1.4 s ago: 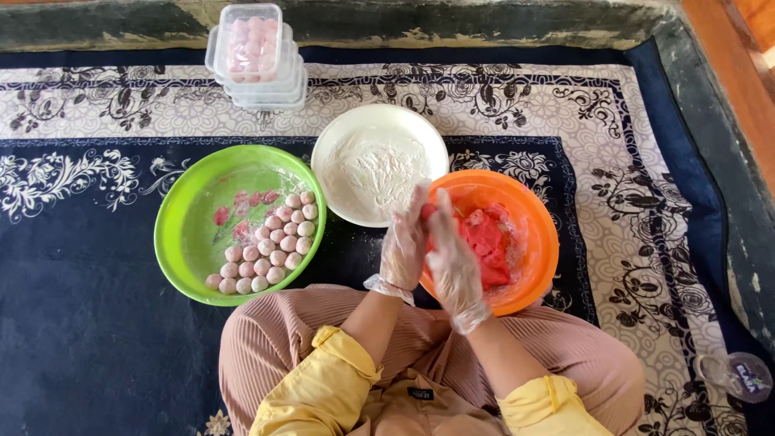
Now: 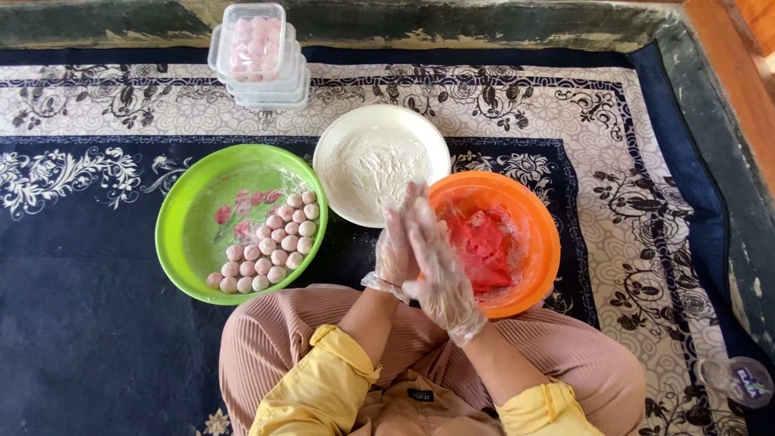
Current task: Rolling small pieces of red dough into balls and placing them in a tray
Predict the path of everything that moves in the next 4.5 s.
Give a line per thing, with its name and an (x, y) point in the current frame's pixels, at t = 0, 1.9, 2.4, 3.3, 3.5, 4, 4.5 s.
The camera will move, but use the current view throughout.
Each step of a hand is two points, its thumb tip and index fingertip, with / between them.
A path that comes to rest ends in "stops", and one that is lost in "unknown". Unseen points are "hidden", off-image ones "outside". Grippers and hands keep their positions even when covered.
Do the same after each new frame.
small red dough ball: hidden (427, 198) (385, 204) stops
left hand: (435, 217)/(436, 192) (408, 209)/(412, 199) (383, 201)/(380, 199) (373, 196)/(372, 196) (390, 198)/(395, 202) (403, 199)/(397, 198) (381, 201)/(377, 198)
right hand: (401, 268)/(404, 195) (476, 220)/(489, 197) (478, 224)/(496, 193) stops

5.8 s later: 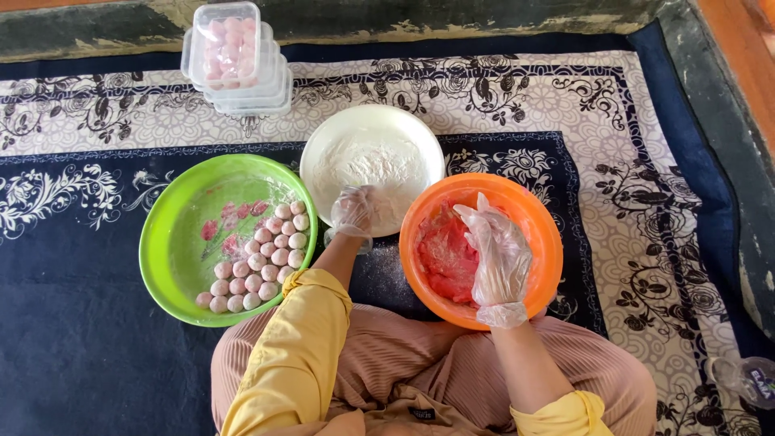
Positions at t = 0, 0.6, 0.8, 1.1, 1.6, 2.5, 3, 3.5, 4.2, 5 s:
left hand: (374, 199)/(363, 192) (393, 210)/(390, 211) (398, 204)/(394, 199) (386, 221)/(387, 210) (397, 197)/(389, 198) (359, 174)/(376, 178) (375, 180)/(376, 179) (386, 191)/(388, 184) (219, 227)/(219, 224) (198, 273)/(194, 279)
right hand: (478, 224)/(493, 203) (479, 222)/(493, 202) (480, 222)/(492, 203) (481, 220)/(494, 203) (483, 217)/(493, 201) (487, 213)/(493, 200) (488, 210)/(493, 197) (488, 210)/(490, 199) (456, 220)/(452, 212) (520, 210)/(510, 208)

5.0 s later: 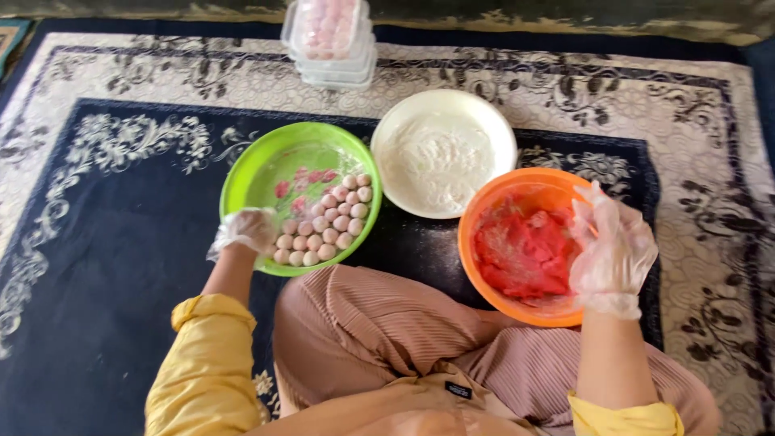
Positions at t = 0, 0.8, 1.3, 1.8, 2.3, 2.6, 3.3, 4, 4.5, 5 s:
piece of red dough: hidden hidden hidden hidden hidden hidden (559, 241) (578, 239) (579, 222) (538, 223)
left hand: (271, 221)/(264, 227) (536, 246)/(531, 254) (531, 240)/(530, 248) (507, 246)/(518, 251) (537, 265)/(525, 257) (546, 241)/(530, 237) (535, 264)/(527, 263) (540, 251)/(533, 262) (541, 269)/(528, 248) (551, 232)/(540, 200)
right hand: (601, 198)/(589, 196) (532, 250)/(544, 246) (550, 241)/(551, 240) (547, 243)/(554, 240) (529, 228)/(548, 215) (544, 235)/(553, 227) (578, 216)/(573, 223) (590, 235)/(594, 228) (583, 219)/(590, 189) (532, 224)/(549, 190)

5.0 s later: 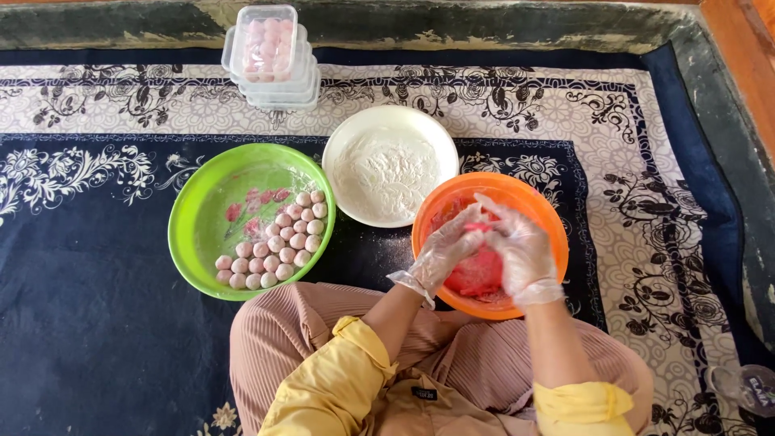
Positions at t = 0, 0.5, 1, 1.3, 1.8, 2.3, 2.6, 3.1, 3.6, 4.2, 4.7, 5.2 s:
piece of red dough: (478, 228) (459, 231) (468, 233) (461, 235) (466, 232) (471, 226) (465, 221) (461, 221) (461, 227) (457, 226) (451, 228) (440, 227)
left hand: (489, 235)/(479, 207) (481, 228)/(474, 221) (466, 221)/(472, 222) (456, 213)/(462, 222) (450, 209)/(462, 217) (442, 208)/(456, 211) (435, 204)/(448, 208) (438, 202)/(453, 204) (473, 221)/(473, 216) (465, 215)/(471, 211) (453, 217)/(455, 225) (422, 201)/(437, 226)
right hand: (473, 230)/(484, 196) (472, 229)/(478, 212) (446, 236)/(461, 229) (462, 233)/(468, 226) (483, 220)/(489, 219) (506, 214)/(510, 215) (525, 199)/(532, 212) (487, 216)/(488, 221) (455, 228)/(456, 217) (452, 220)/(455, 226) (441, 243)/(452, 252) (449, 243)/(457, 253)

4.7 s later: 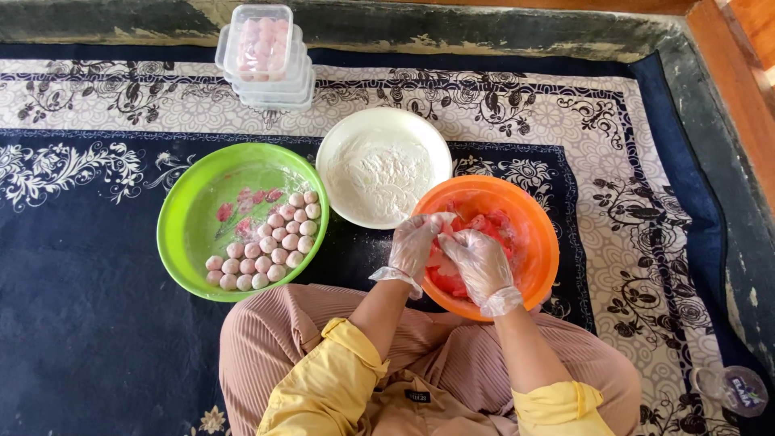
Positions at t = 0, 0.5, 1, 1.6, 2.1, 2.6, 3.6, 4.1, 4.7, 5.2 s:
piece of red dough: (446, 228) (436, 226) (453, 224) (461, 227) (468, 231) (475, 235) (459, 227) (452, 223) (441, 222) (465, 233)
left hand: (448, 217)/(450, 225) (418, 200)/(433, 226) (459, 217)/(452, 213) (470, 220)/(472, 210) (470, 223)/(467, 223) (471, 233)/(471, 234) (444, 217)/(444, 217) (462, 227)/(461, 224) (435, 207)/(442, 221) (471, 231)/(469, 225)
right hand: (436, 243)/(447, 253) (444, 243)/(452, 253) (455, 226)/(457, 230) (459, 214)/(464, 222) (463, 217)/(460, 220) (484, 216)/(488, 227) (442, 232)/(443, 219) (438, 221)/(449, 217) (446, 226)/(455, 224) (474, 219)/(468, 228)

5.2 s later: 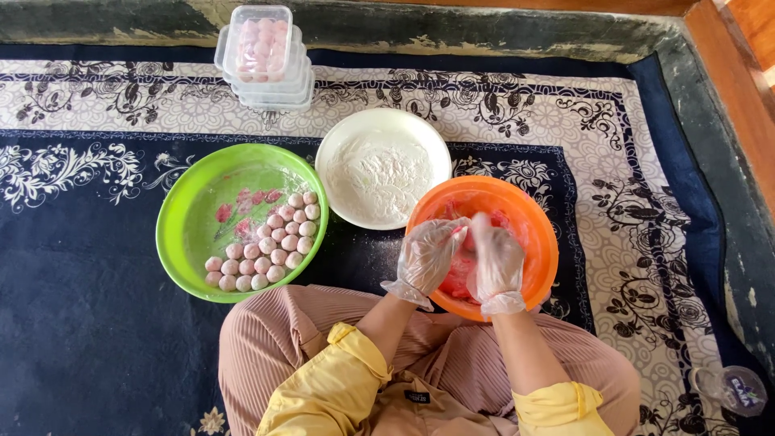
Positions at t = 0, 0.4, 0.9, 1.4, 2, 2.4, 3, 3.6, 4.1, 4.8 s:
piece of red dough: (464, 234) (451, 219) (460, 227) (455, 229) (471, 234) (482, 237) (458, 233) (454, 224) (455, 223) (469, 237)
left hand: (469, 232)/(467, 225) (463, 216)/(462, 214) (451, 227)/(452, 233) (441, 217)/(448, 227) (484, 250)/(479, 221) (481, 252)/(474, 237) (467, 231)/(465, 235) (452, 207)/(447, 209) (464, 231)/(464, 227) (474, 243)/(474, 242)
right hand: (473, 219)/(466, 229) (505, 213)/(470, 211) (446, 226)/(455, 232) (460, 215)/(458, 231) (448, 230)/(458, 235) (471, 214)/(476, 226) (460, 222)/(461, 235) (459, 230)/(465, 221) (457, 230)/(457, 219) (469, 222)/(474, 228)

